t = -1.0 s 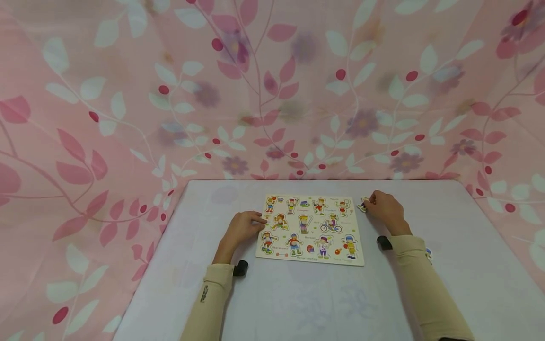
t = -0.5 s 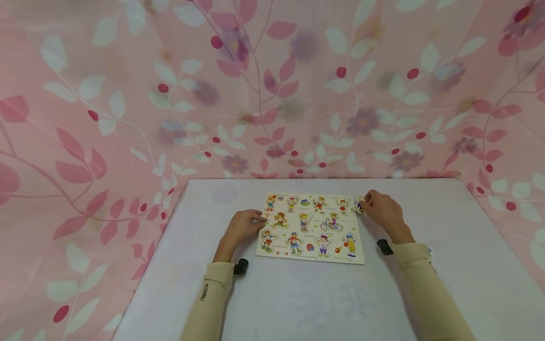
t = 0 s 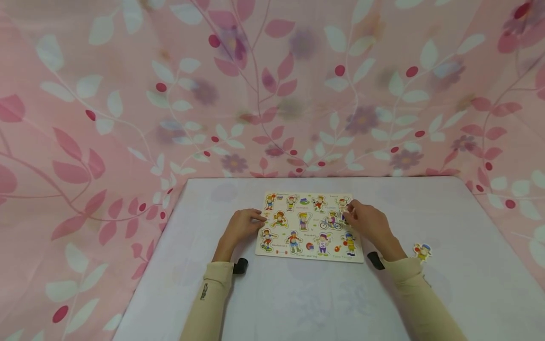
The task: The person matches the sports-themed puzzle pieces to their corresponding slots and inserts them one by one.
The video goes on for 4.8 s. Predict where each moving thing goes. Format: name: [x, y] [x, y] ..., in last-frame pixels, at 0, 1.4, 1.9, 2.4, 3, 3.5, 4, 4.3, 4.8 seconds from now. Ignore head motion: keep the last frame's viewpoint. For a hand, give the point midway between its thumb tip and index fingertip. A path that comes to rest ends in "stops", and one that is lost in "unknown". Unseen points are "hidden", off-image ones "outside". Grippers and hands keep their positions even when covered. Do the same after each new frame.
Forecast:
purple-capped athlete puzzle piece: [346, 217] [323, 244] stops
yellow-shirted basketball player puzzle piece: [422, 253] [422, 253] [422, 253] [422, 253] [421, 253] [421, 253] [416, 252] [403, 250] [383, 245]
right hand: [347, 217] [322, 246] [330, 242] [360, 236] [402, 245] [421, 254] [418, 254] [406, 253] [385, 249]

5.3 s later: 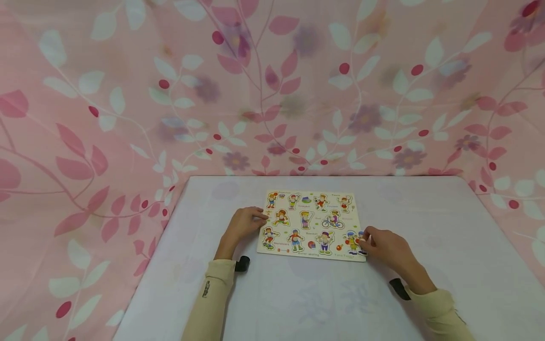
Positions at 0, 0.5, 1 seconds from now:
yellow-shirted basketball player puzzle piece: [364, 242] [354, 241] [353, 242]

